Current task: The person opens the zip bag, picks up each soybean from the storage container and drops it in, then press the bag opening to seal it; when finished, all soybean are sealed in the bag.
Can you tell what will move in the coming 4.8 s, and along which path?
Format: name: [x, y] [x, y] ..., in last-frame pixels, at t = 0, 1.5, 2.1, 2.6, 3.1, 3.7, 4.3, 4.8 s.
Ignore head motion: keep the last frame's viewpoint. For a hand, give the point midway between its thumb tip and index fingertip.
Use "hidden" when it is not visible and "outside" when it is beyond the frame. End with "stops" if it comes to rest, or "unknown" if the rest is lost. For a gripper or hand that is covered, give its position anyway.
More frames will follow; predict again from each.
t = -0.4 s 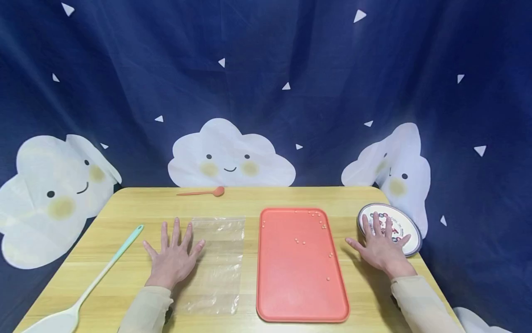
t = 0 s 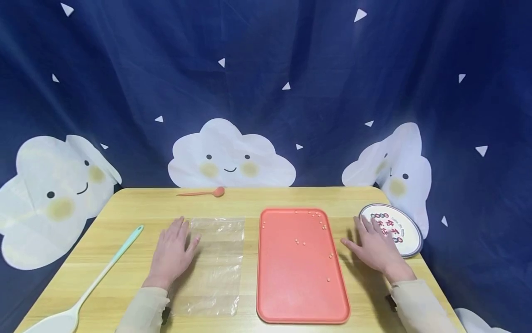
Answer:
clear plastic zip bag: [212, 265] [210, 270] [222, 260] [231, 258] [238, 260] [243, 262] [224, 263] [230, 261]
left hand: [189, 230] [190, 223] [189, 215] [205, 216] [223, 223] [239, 233] [252, 244] [243, 245]

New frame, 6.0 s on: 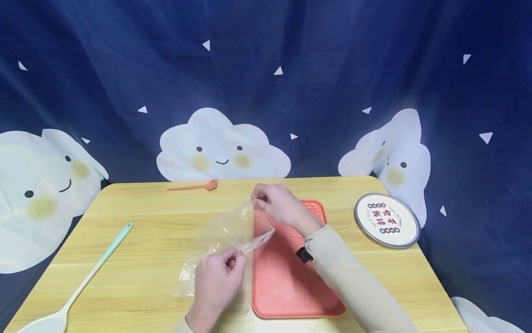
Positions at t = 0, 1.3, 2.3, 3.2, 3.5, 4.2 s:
small yellow soybean: [300, 236] [300, 236] [297, 237] [221, 215] hidden hidden
left hand: [237, 263] [183, 220] [186, 229] stops
right hand: [252, 202] [277, 216] [296, 237] [218, 216] [218, 216] [282, 221]

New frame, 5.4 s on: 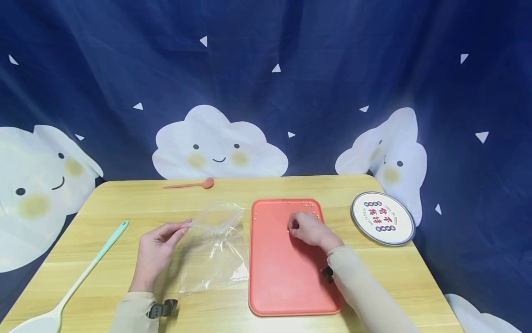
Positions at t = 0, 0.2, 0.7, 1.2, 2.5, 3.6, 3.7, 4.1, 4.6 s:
small yellow soybean: [290, 231] [287, 226] [246, 211] [215, 214] hidden hidden hidden hidden hidden
small yellow soybean: [289, 231] [289, 231] [289, 231] [289, 231] [289, 231] [288, 232] [285, 230] [265, 216] [225, 213]
right hand: [289, 232] [286, 227] [244, 213] [213, 216] [281, 231] [286, 233] [284, 231] [263, 219] [223, 214]

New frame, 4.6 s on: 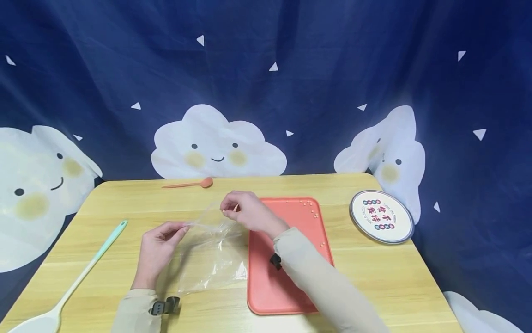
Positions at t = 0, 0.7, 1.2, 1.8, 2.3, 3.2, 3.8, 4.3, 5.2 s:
small yellow soybean: hidden hidden hidden hidden [320, 270] [300, 251] [258, 221] [228, 210] hidden
right hand: [221, 213] [220, 216] [261, 227] [308, 261] [316, 271] [299, 254] [255, 223] [226, 211] [232, 210]

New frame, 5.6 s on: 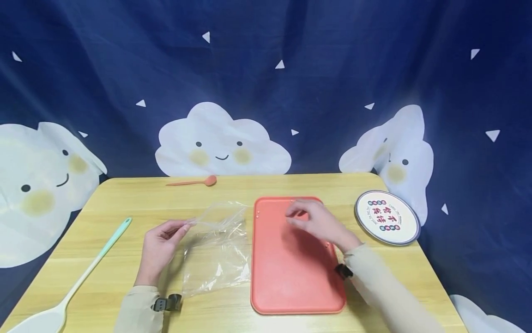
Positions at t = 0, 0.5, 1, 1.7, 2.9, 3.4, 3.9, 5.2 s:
small yellow soybean: [327, 244] [327, 244] [324, 243] [319, 241] [230, 211] hidden hidden hidden
right hand: [285, 221] [319, 242] [323, 248] [318, 244] [227, 211] [216, 215] [243, 211] [321, 227]

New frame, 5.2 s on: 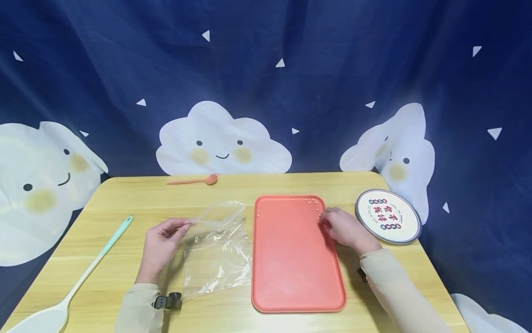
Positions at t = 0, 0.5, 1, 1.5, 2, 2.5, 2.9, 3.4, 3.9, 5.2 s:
small yellow soybean: [320, 217] [319, 215] [309, 219] [266, 208] [227, 214] hidden hidden hidden hidden hidden
right hand: [321, 226] [321, 225] [307, 220] [263, 210] [223, 213] [213, 215] [225, 213] [274, 210] [315, 210] [308, 205]

